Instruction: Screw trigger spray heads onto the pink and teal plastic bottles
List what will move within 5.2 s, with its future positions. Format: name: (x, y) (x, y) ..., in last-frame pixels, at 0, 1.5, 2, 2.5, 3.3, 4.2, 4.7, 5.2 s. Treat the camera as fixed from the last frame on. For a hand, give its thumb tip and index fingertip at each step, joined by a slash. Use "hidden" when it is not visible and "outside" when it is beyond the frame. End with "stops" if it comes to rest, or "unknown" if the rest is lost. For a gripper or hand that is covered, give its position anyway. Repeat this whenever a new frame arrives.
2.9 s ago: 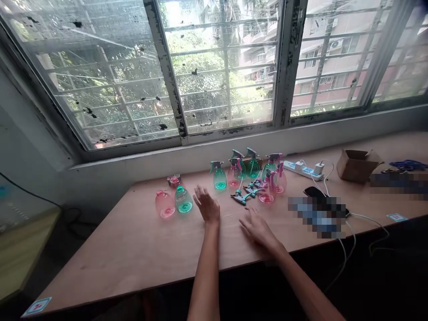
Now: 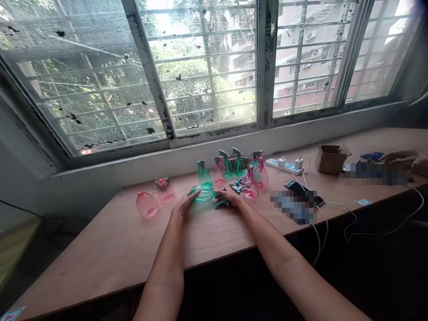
grey and teal trigger spray head: (223, 199) (223, 195) (217, 190) (218, 191) stops
left hand: (200, 191)/(200, 190) (201, 191)/(203, 189) (195, 187)/(199, 186) (197, 190)/(199, 186) (204, 199)/(194, 184) (205, 201)/(195, 184) (205, 200)/(195, 184) (204, 198)/(200, 186)

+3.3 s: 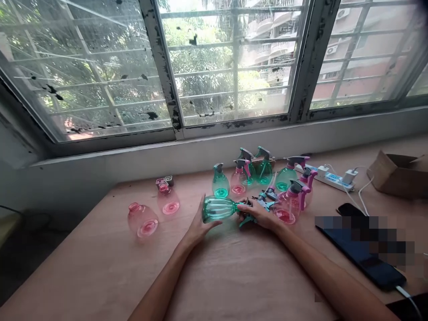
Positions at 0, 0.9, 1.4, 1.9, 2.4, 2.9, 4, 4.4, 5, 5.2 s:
left hand: (222, 221)/(208, 193) (224, 224)/(208, 193) (225, 222)/(209, 194) (224, 220)/(216, 198) (224, 220)/(217, 200) (224, 223)/(215, 199) (225, 227)/(205, 196) (224, 228)/(206, 196) (224, 224)/(213, 198) (224, 225)/(211, 197)

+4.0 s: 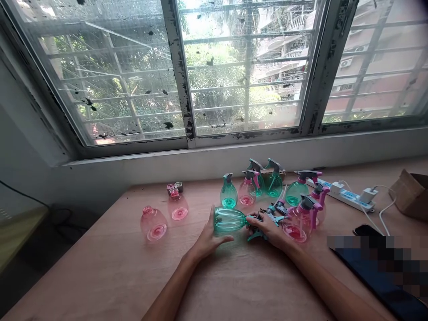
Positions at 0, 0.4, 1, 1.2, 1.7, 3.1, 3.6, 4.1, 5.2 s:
left hand: (233, 237)/(214, 204) (232, 238)/(215, 205) (232, 234)/(222, 207) (232, 235)/(220, 205) (231, 233)/(216, 204) (234, 236)/(220, 206) (233, 235)/(221, 207) stops

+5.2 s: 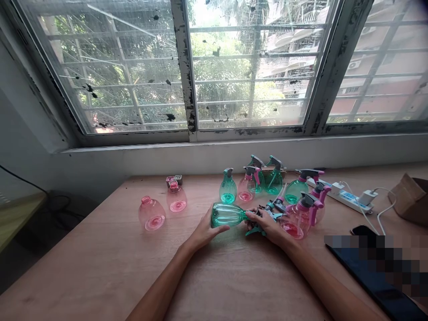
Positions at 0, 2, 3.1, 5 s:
left hand: (230, 227)/(223, 202) (228, 226)/(220, 200) (227, 225)/(220, 200) (229, 230)/(214, 197)

